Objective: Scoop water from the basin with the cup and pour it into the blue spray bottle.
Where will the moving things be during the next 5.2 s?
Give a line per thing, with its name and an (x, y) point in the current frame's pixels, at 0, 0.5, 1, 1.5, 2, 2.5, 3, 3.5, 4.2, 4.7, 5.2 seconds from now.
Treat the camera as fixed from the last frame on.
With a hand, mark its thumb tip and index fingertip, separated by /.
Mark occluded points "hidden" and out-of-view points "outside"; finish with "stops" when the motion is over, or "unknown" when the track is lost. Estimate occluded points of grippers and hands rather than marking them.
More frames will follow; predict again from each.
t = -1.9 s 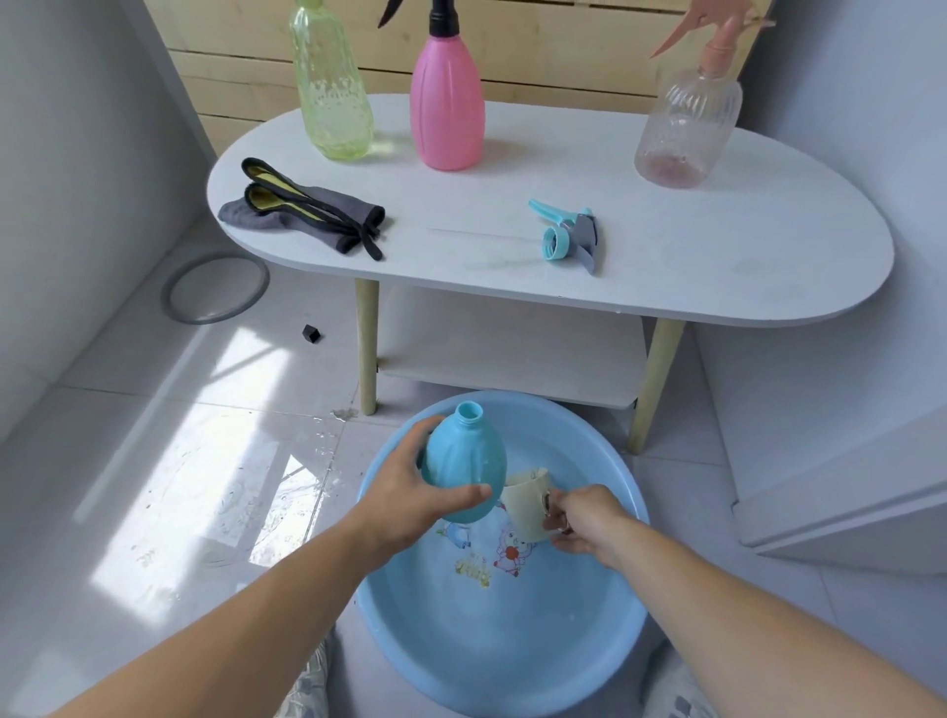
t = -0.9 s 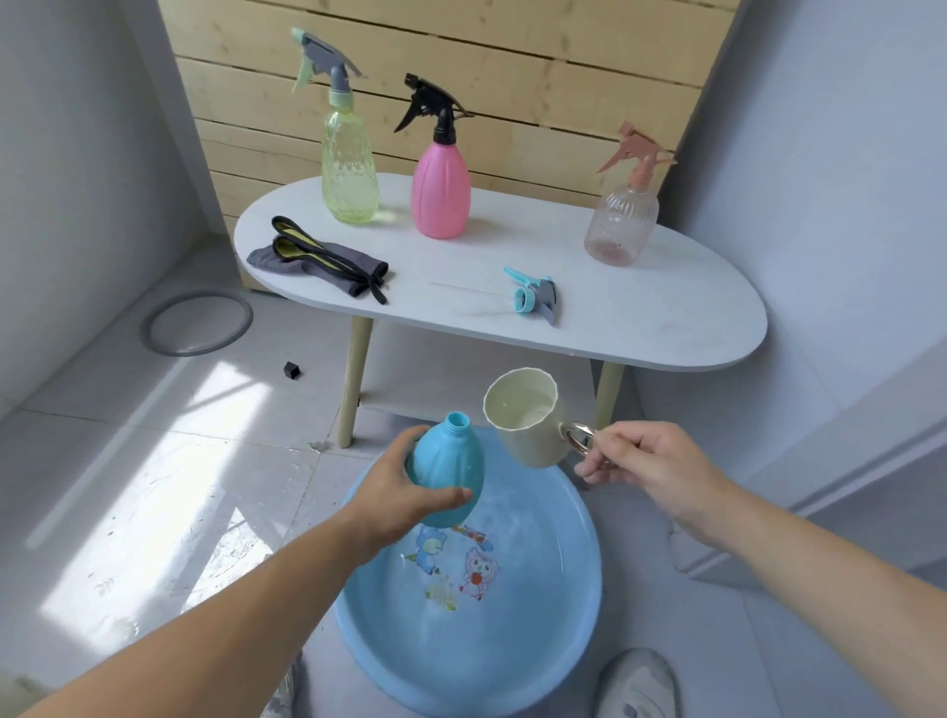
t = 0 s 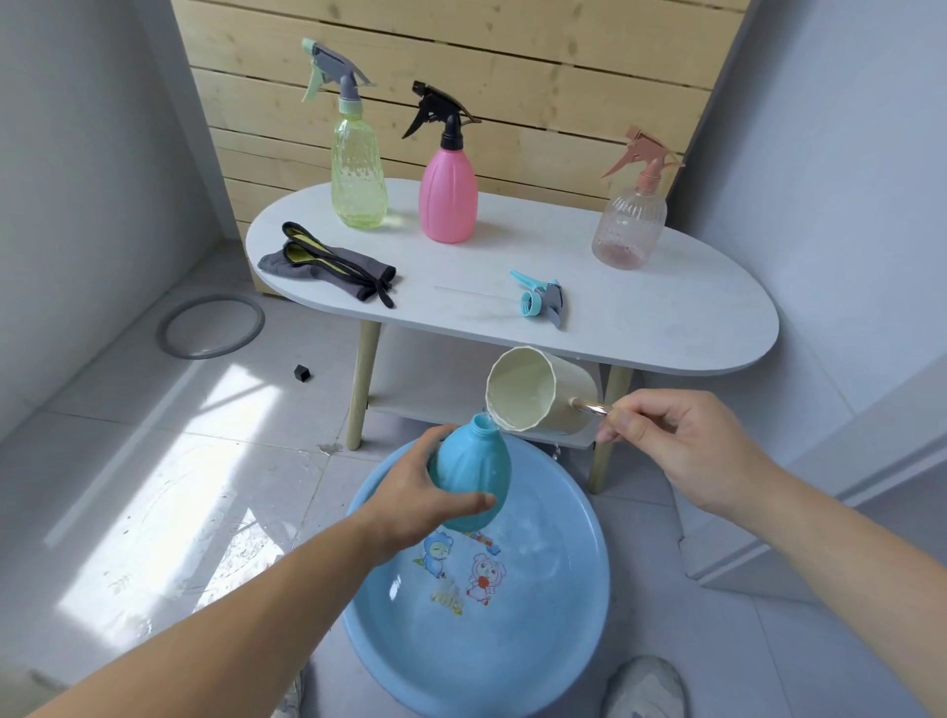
blue spray bottle body: (472, 474) (465, 476) (465, 476) (465, 478) (465, 480) (452, 479) (453, 478) (452, 479) (470, 438) (540, 361) (552, 338)
cream cup with metal ring handle: (539, 392) (535, 387) (535, 384) (534, 384) (531, 389) (541, 447) (539, 459) (540, 440) (579, 405) (687, 287) (682, 290)
left hand: (494, 506)/(473, 439) (487, 506)/(466, 439) (485, 508)/(466, 441) (485, 509)/(465, 442) (486, 510)/(466, 443) (476, 507)/(454, 442) (476, 508)/(456, 442) (475, 508)/(454, 443) (490, 467)/(467, 401) (559, 395)/(544, 322) (569, 369)/(558, 302)
right hand: (614, 410)/(598, 435) (604, 409)/(597, 433) (603, 414)/(596, 433) (598, 417)/(593, 432) (593, 417)/(588, 433) (572, 449)/(574, 475) (552, 501)/(561, 508) (554, 501)/(573, 507) (656, 377)/(647, 398) (763, 292)/(736, 304) (755, 293)/(742, 294)

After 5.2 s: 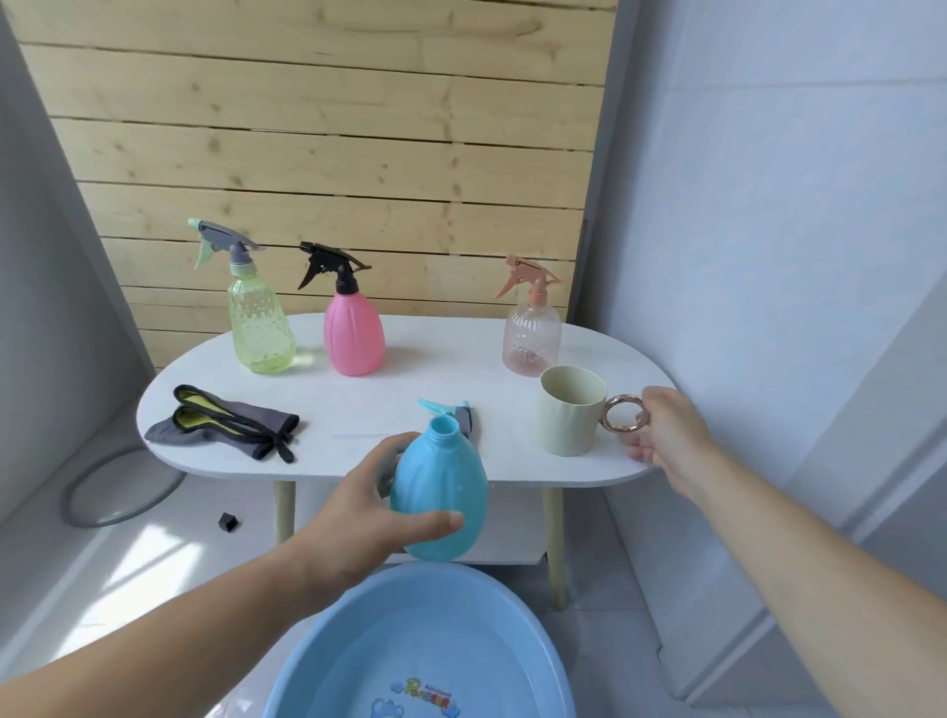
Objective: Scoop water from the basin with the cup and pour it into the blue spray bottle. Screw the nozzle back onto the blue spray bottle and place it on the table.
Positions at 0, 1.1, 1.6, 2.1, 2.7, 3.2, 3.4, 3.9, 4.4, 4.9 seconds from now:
blue spray bottle body: (440, 490) (377, 501) (386, 471) (406, 448) (415, 409) (425, 407) stops
blue and grey spray nozzle: (456, 415) (446, 412) (494, 253) (470, 250) (412, 320) (425, 323) stops
cream cup with metal ring handle: (571, 409) (529, 379) stops
left hand: (456, 526)/(445, 447) (396, 536)/(382, 458) (409, 501)/(389, 433) (434, 470)/(404, 407) (443, 423)/(407, 373) (456, 413)/(411, 373) (447, 435)/(419, 372) (454, 437)/(406, 372) (449, 433)/(423, 373) (449, 431)/(424, 365)
right hand: (645, 395)/(636, 396) (415, 419)/(447, 418) (466, 260)/(469, 261) (443, 271)/(449, 263) (408, 339)/(397, 317) (427, 351)/(415, 340) (430, 354)/(419, 338) stops

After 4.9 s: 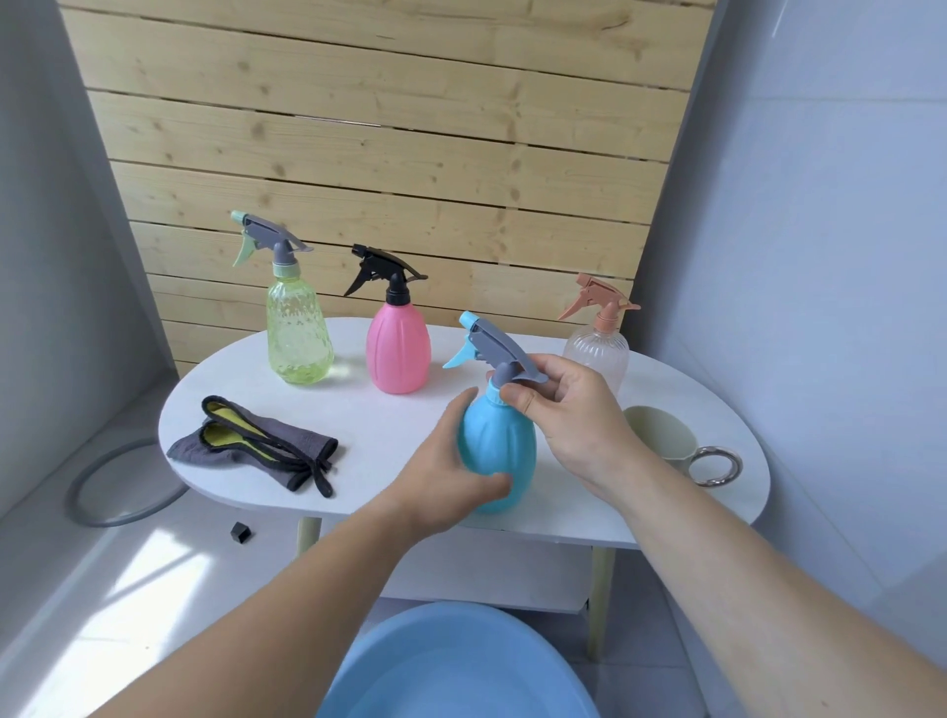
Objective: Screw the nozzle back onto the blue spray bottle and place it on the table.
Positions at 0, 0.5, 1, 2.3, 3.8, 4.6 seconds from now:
blue spray bottle body: (496, 449) (499, 451) (502, 451) (502, 453) (506, 447) (494, 353)
blue and grey spray nozzle: (491, 349) (502, 350) (508, 349) (510, 352) (509, 350) (493, 274)
left hand: (520, 482)/(485, 395) (524, 477)/(484, 400) (523, 475)/(478, 404) (527, 478)/(487, 399) (532, 485)/(492, 401) (509, 384)/(474, 337)
right hand: (502, 388)/(496, 368) (501, 394)/(502, 369) (500, 399)/(504, 375) (503, 404)/(504, 378) (502, 400)/(508, 368) (510, 339)/(500, 329)

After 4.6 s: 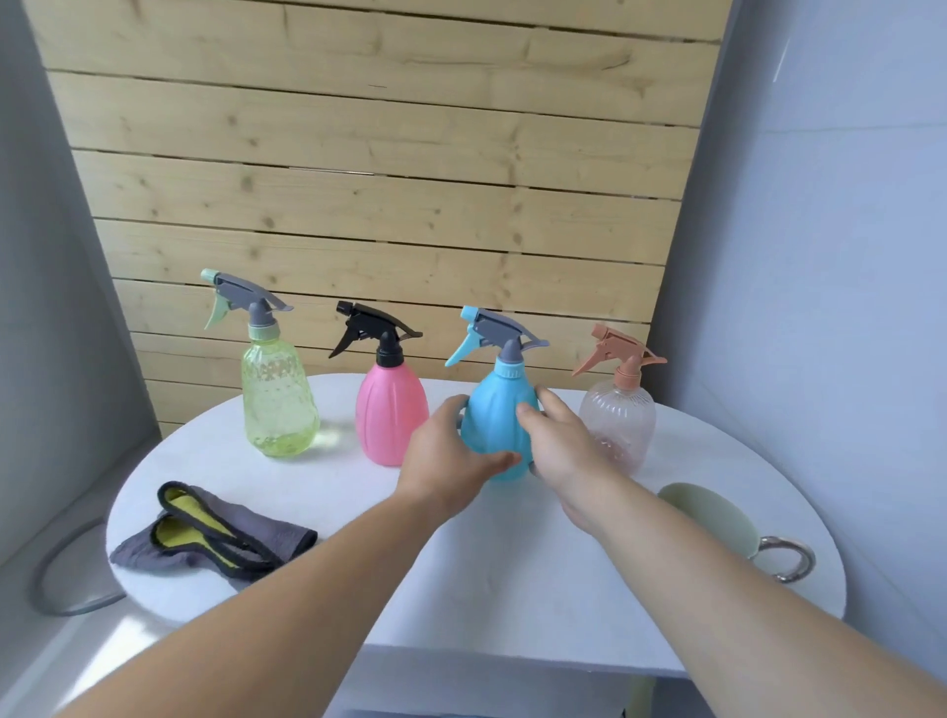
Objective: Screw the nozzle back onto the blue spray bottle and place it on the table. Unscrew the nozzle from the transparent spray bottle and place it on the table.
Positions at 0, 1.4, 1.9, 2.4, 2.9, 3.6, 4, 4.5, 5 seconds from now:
transparent ribbed spray bottle body: (617, 423) (619, 427) (647, 410) outside outside outside outside outside outside
salmon pink spray nozzle: (621, 354) (621, 351) (686, 281) (654, 457) (611, 545) (544, 561) (533, 554) (594, 470) (552, 535)
left hand: (519, 456)/(477, 399) (549, 468)/(526, 456) (617, 500)/(542, 412) outside/(567, 686) outside/(535, 705) outside/(514, 703) outside/(514, 717) outside outside
right hand: (519, 405)/(507, 391) (606, 380)/(627, 371) (658, 328)/(681, 316) (626, 515)/(639, 513) (596, 598)/(593, 599) (544, 624)/(529, 608) (518, 612)/(512, 609) (563, 499)/(566, 501) (522, 538)/(530, 558)

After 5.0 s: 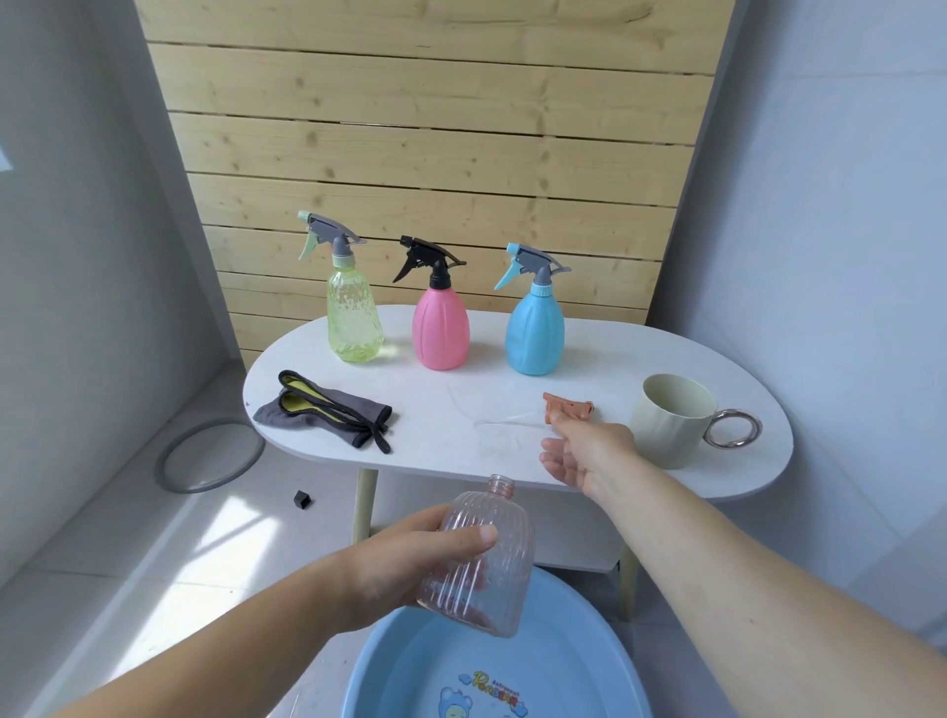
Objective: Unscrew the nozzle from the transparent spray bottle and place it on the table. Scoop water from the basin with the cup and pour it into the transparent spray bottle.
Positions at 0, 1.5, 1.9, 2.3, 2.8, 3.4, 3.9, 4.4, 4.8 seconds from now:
cream cup with metal ring handle: (672, 419) (679, 428) (603, 504) (536, 672) (536, 697) (528, 686) (523, 665) (524, 600) (534, 562)
transparent ribbed spray bottle body: (481, 560) (568, 572) (510, 648) outside outside outside outside (456, 683) (484, 658)
left hand: (497, 541)/(502, 531) (590, 570)/(577, 529) (531, 662)/(509, 601) outside/(451, 687) outside/(453, 678) outside/(450, 682) outside/(440, 676) (483, 714)/(445, 629) (509, 704)/(479, 602)
right hand: (543, 407)/(548, 423) (725, 452)/(723, 473) (676, 538)/(684, 573) (575, 673)/(582, 695) (557, 700)/outside (549, 686)/(554, 710) (550, 670)/(552, 701) (587, 625)/(586, 661) (622, 587)/(613, 622)

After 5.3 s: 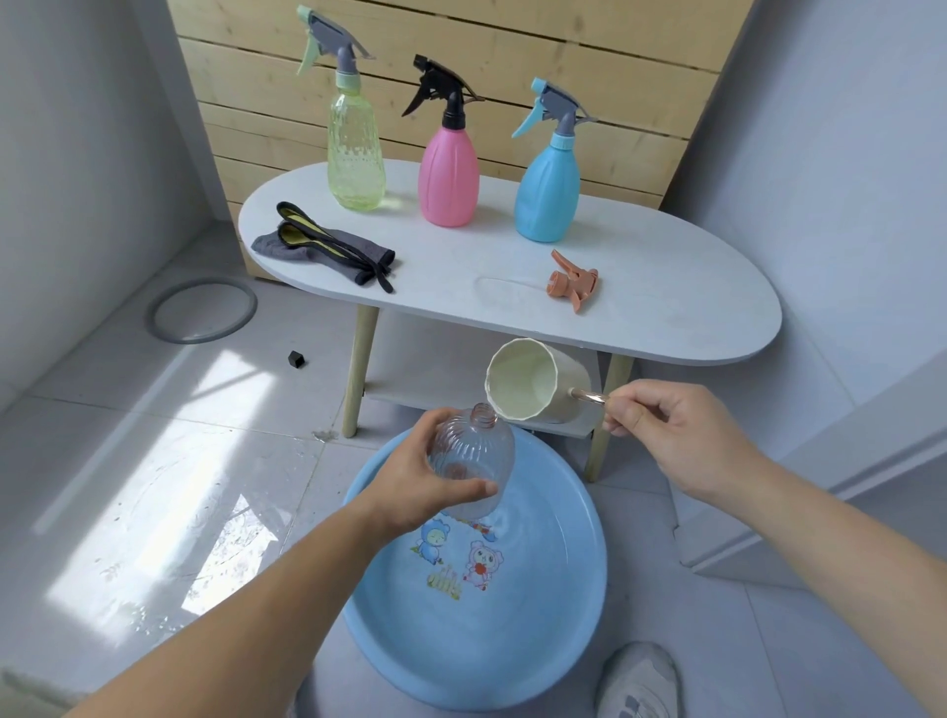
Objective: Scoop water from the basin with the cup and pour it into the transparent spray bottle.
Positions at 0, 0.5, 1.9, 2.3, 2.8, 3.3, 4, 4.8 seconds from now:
cream cup with metal ring handle: (534, 380) (535, 374) (534, 369) (531, 364) (521, 364) (515, 393) (506, 518) (508, 513)
transparent ribbed spray bottle body: (471, 463) (465, 467) (468, 473) (468, 474) (467, 473) (459, 477) (443, 485) (448, 485)
left hand: (496, 491)/(469, 419) (488, 495)/(464, 427) (492, 502)/(463, 429) (491, 503)/(462, 430) (492, 502)/(462, 432) (484, 504)/(453, 437) (468, 504)/(437, 451) (471, 506)/(441, 452)
right hand: (611, 403)/(604, 427) (606, 398)/(601, 421) (602, 403)/(598, 418) (596, 405)/(593, 413) (589, 410)/(590, 425) (566, 426)/(569, 449) (529, 506)/(530, 525) (525, 503)/(525, 524)

